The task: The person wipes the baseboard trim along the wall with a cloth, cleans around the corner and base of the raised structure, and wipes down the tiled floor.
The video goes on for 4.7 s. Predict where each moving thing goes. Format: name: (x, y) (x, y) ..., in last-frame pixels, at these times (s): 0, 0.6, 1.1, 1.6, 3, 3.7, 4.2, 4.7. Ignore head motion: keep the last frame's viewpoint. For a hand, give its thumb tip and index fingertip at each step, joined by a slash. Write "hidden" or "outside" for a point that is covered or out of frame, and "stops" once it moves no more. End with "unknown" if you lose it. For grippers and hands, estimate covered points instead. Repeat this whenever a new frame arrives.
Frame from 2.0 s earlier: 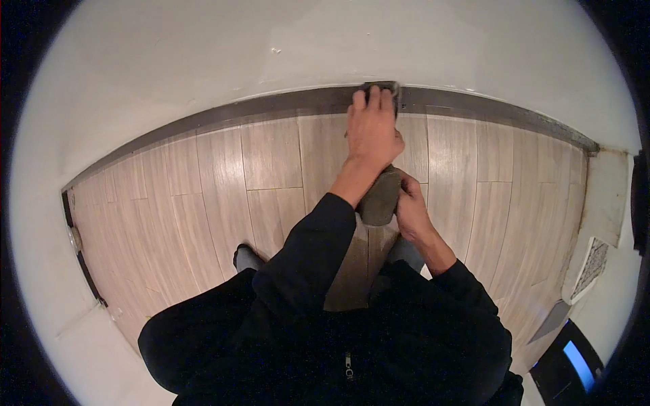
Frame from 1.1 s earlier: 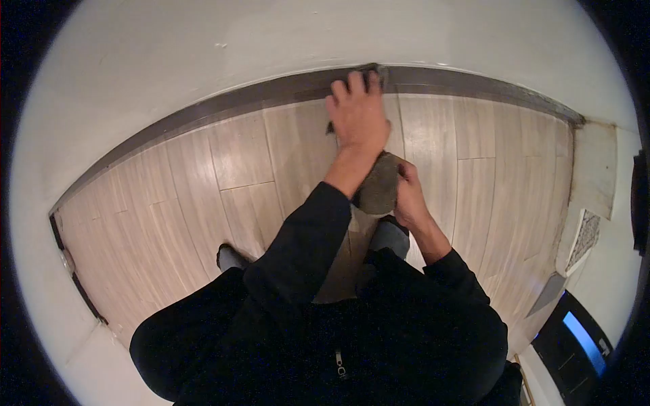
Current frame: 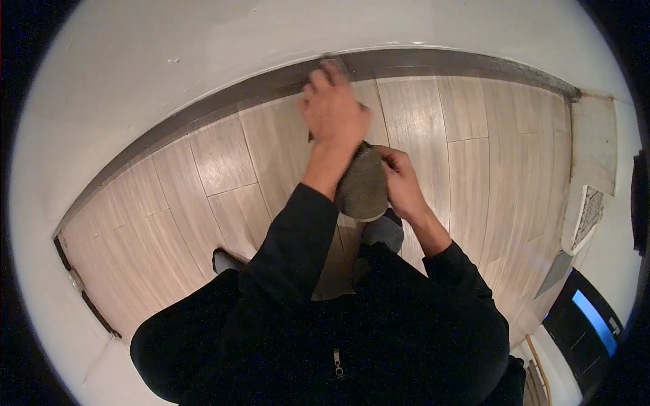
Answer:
dark olive-gray cloth: (362, 164) (405, 155) (364, 159) (413, 149) (479, 213) (508, 138) (464, 102) (470, 117)
left hand: (354, 106)/(321, 65) (420, 114)/(421, 77) (356, 97)/(325, 70) (422, 105)/(415, 67) (420, 111)/(398, 75) (471, 165)/(477, 143) (473, 196)/(478, 181) (470, 200)/(476, 187)
right hand: (372, 160)/(360, 154) (413, 154)/(407, 143) (382, 155)/(372, 146) (427, 151)/(416, 141) (505, 159)/(507, 147) (507, 80)/(510, 58) (419, 84)/(403, 57) (465, 83)/(457, 54)

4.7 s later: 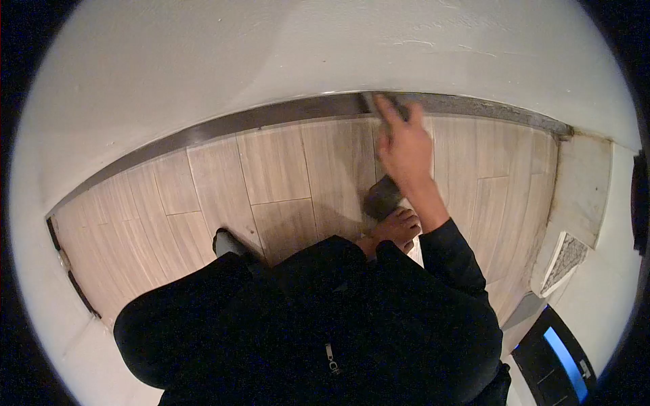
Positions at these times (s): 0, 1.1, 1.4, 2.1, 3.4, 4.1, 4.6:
dark olive-gray cloth: (386, 173) (432, 176) (457, 170) (377, 155) (367, 169) (415, 150) (370, 160)
right hand: (389, 133)/(380, 99) (428, 128)/(421, 99) (479, 128)/(480, 105) (321, 143)/(301, 114) (366, 127)/(351, 100) (437, 123)/(427, 95) (382, 134)/(364, 109)

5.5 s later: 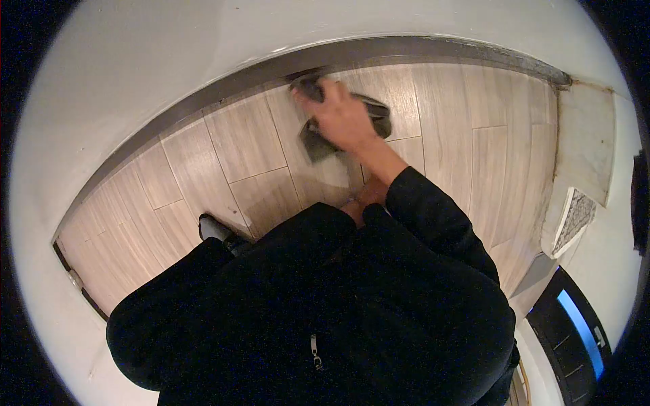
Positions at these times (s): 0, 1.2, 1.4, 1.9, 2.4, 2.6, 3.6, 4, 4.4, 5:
dark olive-gray cloth: (340, 120) (376, 104) (385, 104) (381, 105) (391, 102) (394, 104) (423, 99) (411, 105) (435, 91) (492, 92)
left hand: (401, 200)/(407, 187) (399, 202)/(407, 184) (401, 203)/(408, 183) (399, 202)/(408, 183) (400, 202)/(406, 185) (399, 203)/(406, 184) (404, 198)/(408, 186) (399, 193)/(404, 186) (202, 140)/(197, 138) (406, 224)/(394, 215)
right hand: (320, 112)/(296, 94) (374, 70)/(390, 63) (412, 62)/(425, 66) (377, 71)/(391, 65) (418, 65)/(429, 66) (424, 65)/(434, 68) (467, 65)/(473, 71) (435, 63)/(444, 64) (481, 61)/(486, 65) (532, 78)/(540, 82)

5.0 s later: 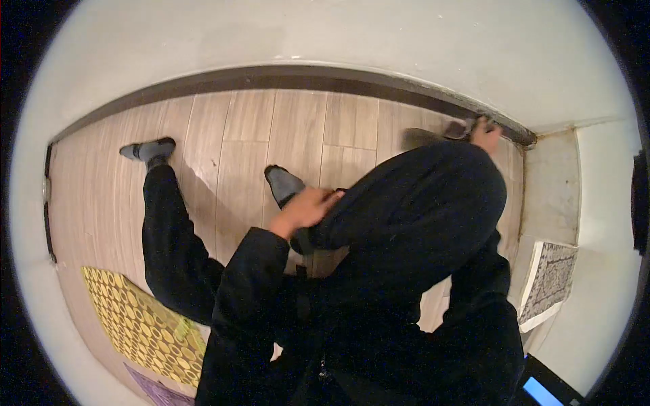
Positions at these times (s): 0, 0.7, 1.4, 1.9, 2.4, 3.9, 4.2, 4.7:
dark olive-gray cloth: (447, 133) (302, 126) (335, 121) (334, 128) (358, 116) (275, 123) (316, 119) (387, 129)
left hand: (341, 193)/(335, 198) (315, 150)/(297, 137) (301, 77)/(289, 81) (306, 86)/(296, 89) (346, 82)/(335, 83) (242, 93)/(245, 91) (297, 89)/(290, 88) (402, 128)/(402, 115)
right hand: (480, 116)/(491, 123) (303, 107)/(309, 99) (357, 127)/(355, 119) (357, 133)/(359, 134) (354, 142)/(355, 140) (351, 146)/(357, 146) (353, 146)/(358, 147) (363, 174)/(366, 173)

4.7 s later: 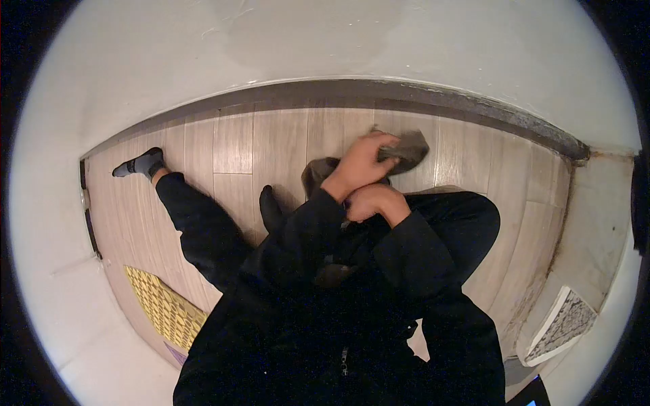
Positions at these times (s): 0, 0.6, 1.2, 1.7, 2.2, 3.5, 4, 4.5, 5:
dark olive-gray cloth: (376, 160) (362, 137) (339, 158) (330, 112) (338, 120) (332, 128) (353, 134) (349, 131) (354, 135)
left hand: (396, 158)/(398, 138) (286, 86)/(293, 87) (238, 201)/(234, 189) (253, 321)/(248, 317) (277, 317)/(261, 317) (285, 321)/(269, 320) (287, 329)/(271, 321) (138, 87)/(127, 88) (224, 159)/(219, 159)
right hand: (345, 218)/(353, 212) (345, 198)/(341, 151) (351, 164)/(343, 145) (344, 129)/(353, 88) (363, 112)/(368, 86) (326, 115)/(358, 92) (375, 116)/(375, 95) (373, 116)/(367, 98) (376, 121)/(377, 97)

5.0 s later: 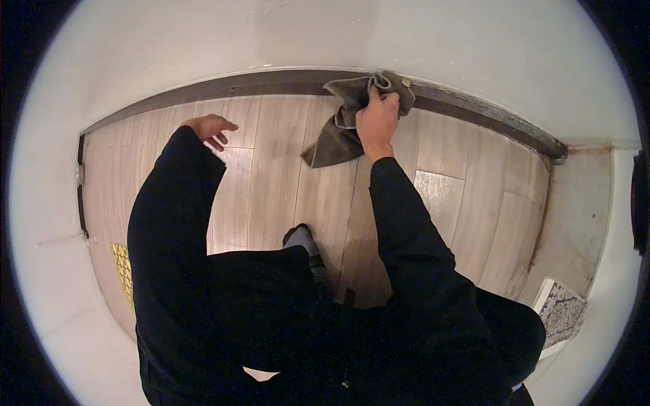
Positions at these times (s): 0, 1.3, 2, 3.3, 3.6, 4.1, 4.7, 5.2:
dark olive-gray cloth: (350, 117) (356, 121) (367, 126) (365, 126) (428, 136) (370, 115) (433, 134) (504, 165)
left hand: (235, 125)/(229, 128) (239, 97)/(232, 94) (238, 98)/(231, 95) (249, 91)/(243, 91) (252, 89)/(245, 88) (251, 89)/(242, 88) (258, 93)/(252, 92) (293, 79)/(291, 70)
right hand: (370, 106)/(372, 87) (378, 101)/(388, 84) (386, 110)/(401, 90) (390, 106)/(392, 85) (469, 129)/(480, 113) (357, 110)/(372, 84) (462, 118)/(470, 108) (516, 143)/(493, 105)

